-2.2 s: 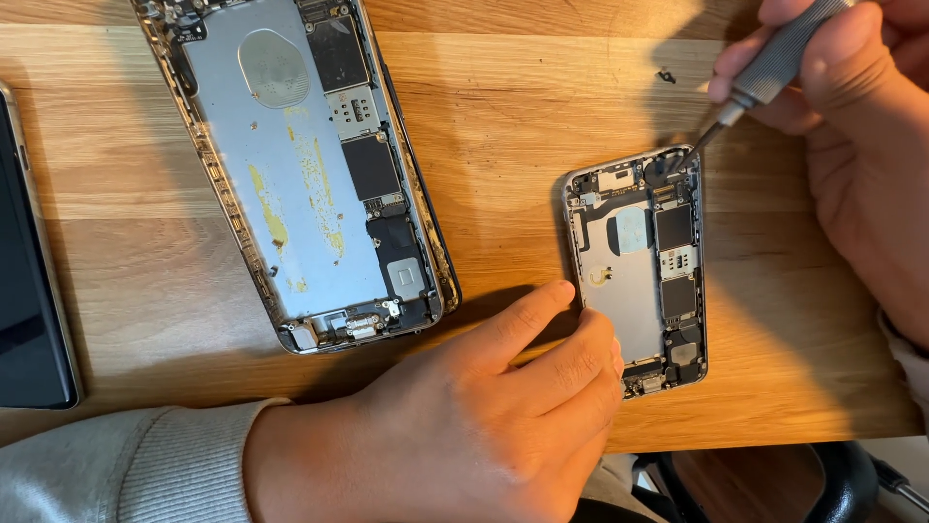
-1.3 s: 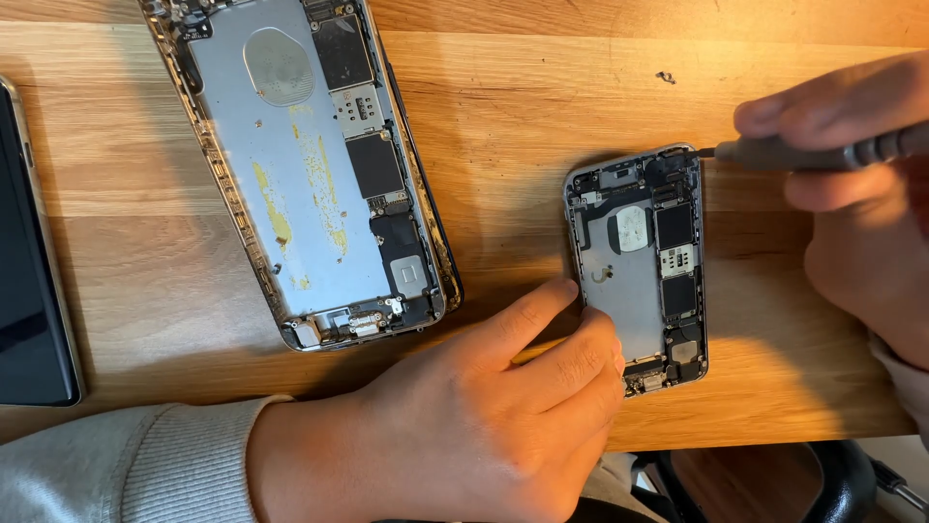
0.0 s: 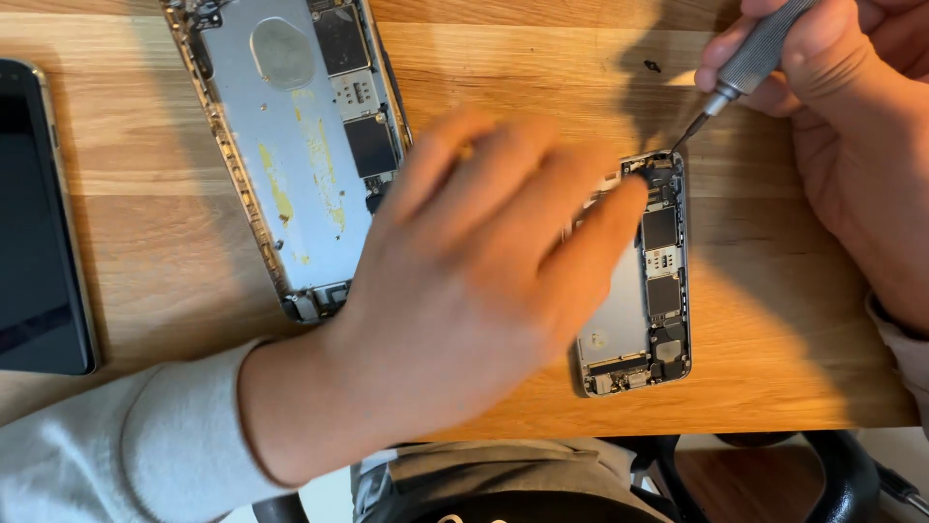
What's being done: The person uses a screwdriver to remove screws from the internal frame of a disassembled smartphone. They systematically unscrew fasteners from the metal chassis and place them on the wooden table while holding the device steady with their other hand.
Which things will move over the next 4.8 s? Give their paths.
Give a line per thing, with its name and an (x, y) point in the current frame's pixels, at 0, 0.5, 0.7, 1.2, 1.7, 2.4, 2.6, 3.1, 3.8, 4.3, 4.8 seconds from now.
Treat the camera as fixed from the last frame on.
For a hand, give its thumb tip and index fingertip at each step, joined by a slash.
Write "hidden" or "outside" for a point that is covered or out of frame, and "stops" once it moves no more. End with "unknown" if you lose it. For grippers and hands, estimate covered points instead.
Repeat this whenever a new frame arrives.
silver precision screwdriver: (764, 48) (757, 60) (764, 68) (784, 74) (807, 205) (706, 314) (703, 308) (744, 324) (857, 179) (862, 168) (869, 159)
small open silver phone chassis: (629, 272) (629, 291) (628, 291) (625, 288) (619, 289) (615, 287) (612, 287) (612, 289) (639, 298) (651, 311) (647, 306)
left hand: (601, 180)/(618, 191) (589, 133)/(597, 211) (604, 142)/(596, 196) (637, 205)/(614, 177) (603, 195)/(590, 185) (568, 177)/(587, 181) (565, 176)/(579, 190) (566, 179)/(585, 186) (670, 164)/(648, 190) (703, 174)/(684, 182) (652, 201)/(600, 262)
right hand: (805, 8)/(751, 11) (795, 25)/(743, 30) (807, 39)/(757, 37) (847, 52)/(768, 36) (825, 204)/(766, 177) (759, 464)/(683, 321) (749, 453)/(679, 314) (861, 481)/(730, 323) (888, 185)/(884, 162) (910, 149)/(888, 140) (907, 149)/(897, 114)

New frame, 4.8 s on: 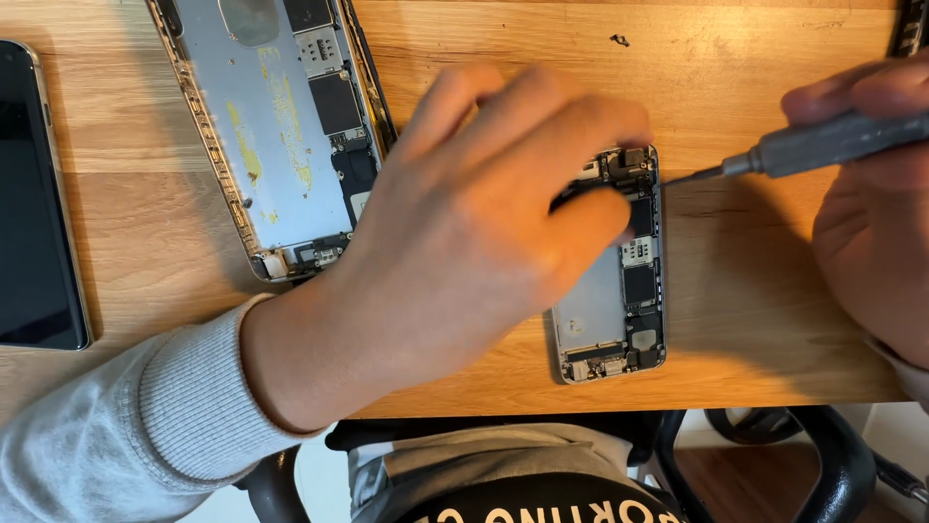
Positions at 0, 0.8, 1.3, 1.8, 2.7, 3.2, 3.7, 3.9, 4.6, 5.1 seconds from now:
silver precision screwdriver: (842, 141) (827, 110) (716, 251) (721, 88) (644, 111) (659, 135) (644, 134) (637, 134) (632, 123) (649, 112)
small open silver phone chassis: (604, 263) (600, 260) (590, 263) (615, 242) (605, 228) (601, 224) (608, 225) stops
left hand: (603, 161)/(557, 221) (599, 355)/(575, 360) (573, 364)/(511, 397) (593, 350)/(524, 376) (576, 335)/(543, 353) (571, 330)/(538, 355) (579, 327)/(551, 347) (582, 335)/(547, 354) (584, 336)/(547, 357) (588, 333)/(541, 363)
right hand: (879, 130)/(861, 93) (827, 114)/(832, 83) (816, 268)/(702, 224) (692, 104)/(706, 54) (460, 202)/(428, 167) (722, 162)/(732, 159) unknown

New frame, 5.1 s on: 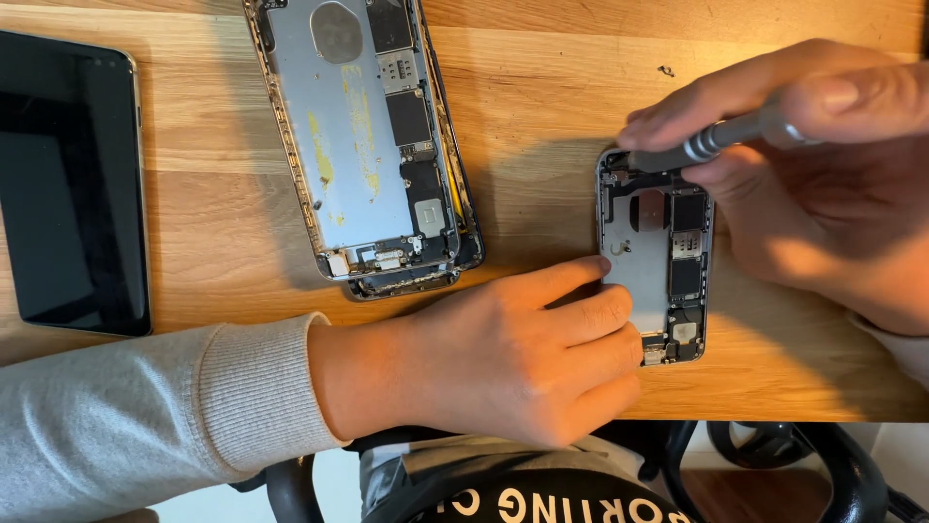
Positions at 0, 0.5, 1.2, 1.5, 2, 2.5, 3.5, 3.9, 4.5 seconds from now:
silver precision screwdriver: (694, 147) (684, 158) (681, 143) (710, 149) (768, 178) (749, 114) (780, 205) (723, 120) (684, 167)
small open silver phone chassis: (655, 250) (659, 270) (645, 261) (643, 260) (643, 267) stops
left hand: (634, 347)/(583, 374) (657, 376)/(596, 387) (642, 355)/(580, 383) (635, 350)/(572, 386) (643, 290)/(598, 256) (629, 272)/(623, 287) (643, 294)/(585, 277) (610, 272)/(617, 277) (646, 339)/(546, 346)
right hand: (602, 184)/(703, 111) (641, 202)/(762, 132) (686, 193)/(814, 80) (650, 156)/(826, 82) (745, 213)/(714, 165) (701, 150)/(715, 104) (750, 238)/(721, 205) (693, 133)/(689, 127) (661, 172)/(785, 127)

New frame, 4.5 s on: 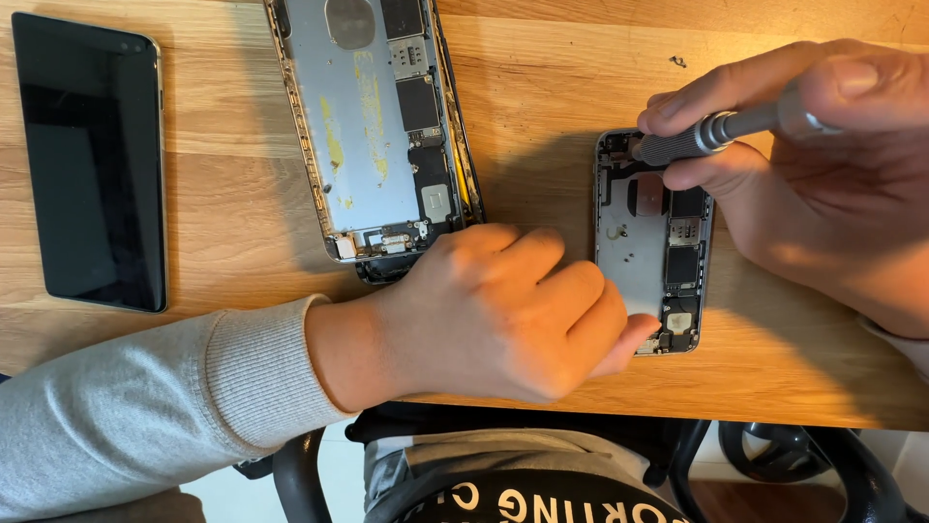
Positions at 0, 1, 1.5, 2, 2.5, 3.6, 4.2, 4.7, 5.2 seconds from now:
silver precision screwdriver: (704, 137) (696, 155) (706, 137) (698, 143) (689, 165) (713, 128) (704, 150) (709, 142) (684, 157)
left hand: (658, 316)/(555, 321) (643, 319)/(551, 332) stops
right hand: (680, 148)/(812, 83) (723, 129)/(669, 160) (693, 160)/(803, 119) (703, 148)/(711, 146) (750, 172)/(691, 150) (709, 124)/(835, 74) (713, 129)/(821, 101) (719, 132)/(836, 92) (715, 241)/(789, 138)

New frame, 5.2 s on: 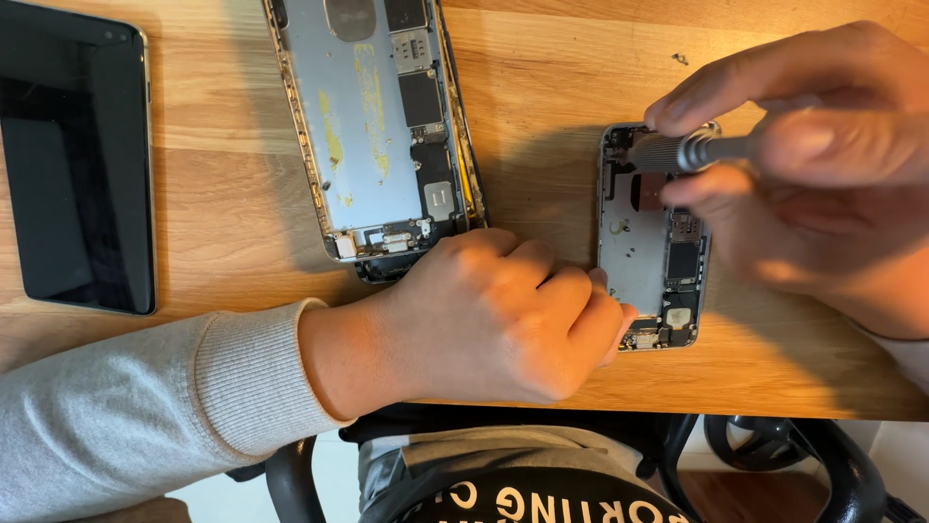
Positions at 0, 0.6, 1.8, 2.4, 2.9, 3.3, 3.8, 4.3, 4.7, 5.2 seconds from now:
silver precision screwdriver: (687, 151) (898, 24) (698, 218) (726, 183) (786, 116) (764, 164) (808, 170) (720, 135) (711, 128) (706, 137)
left hand: (641, 310)/(557, 324) (636, 315)/(553, 318) (618, 286)/(546, 330) (599, 261)/(545, 324) (603, 267)/(544, 325) stops
right hand: (714, 236)/(796, 132) (804, 50)/outside (647, 132)/(654, 163) (651, 140)/(671, 123) (792, 132)/(828, 67) (735, 193)/(806, 143) (740, 199)/(854, 154) (674, 147)/(855, 76) (671, 142)/(811, 92) (717, 148)/(809, 108)

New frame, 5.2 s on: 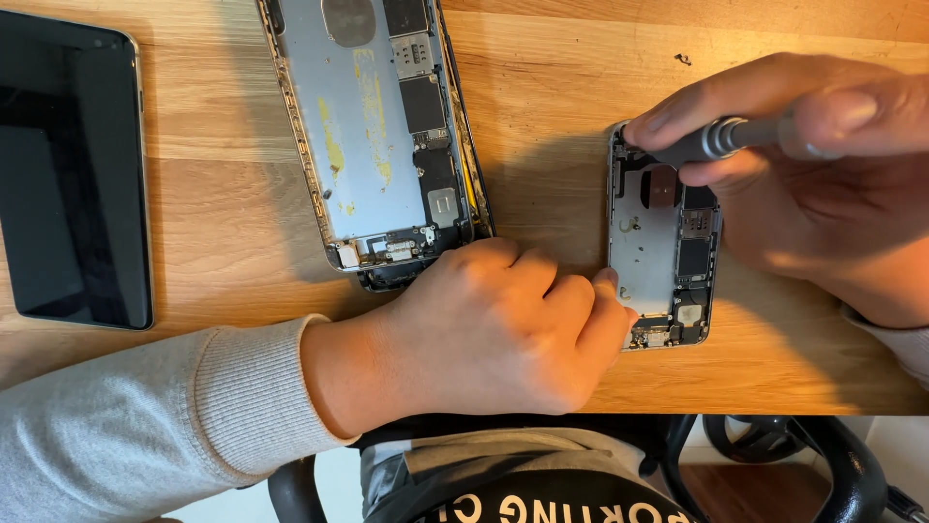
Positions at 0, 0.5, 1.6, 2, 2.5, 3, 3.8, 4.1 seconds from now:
silver precision screwdriver: (711, 139) (717, 130) (787, 100) (849, 195) (817, 222) (785, 244) (806, 253) (802, 256)
left hand: (616, 274)/(564, 314) (615, 273)/(571, 307) (647, 286)/(596, 267) (672, 271)/(650, 245) (689, 269)/(643, 261) (657, 353)/(596, 367) (637, 344)/(555, 378) (631, 335)/(559, 375)
right hand: (720, 149)/(820, 112) (674, 164)/(828, 81) (742, 129)/(731, 107) (831, 235)/(780, 176) (783, 199)/(777, 226) (764, 217)/(750, 241) (782, 309)/(863, 258) (849, 286)/(782, 246)

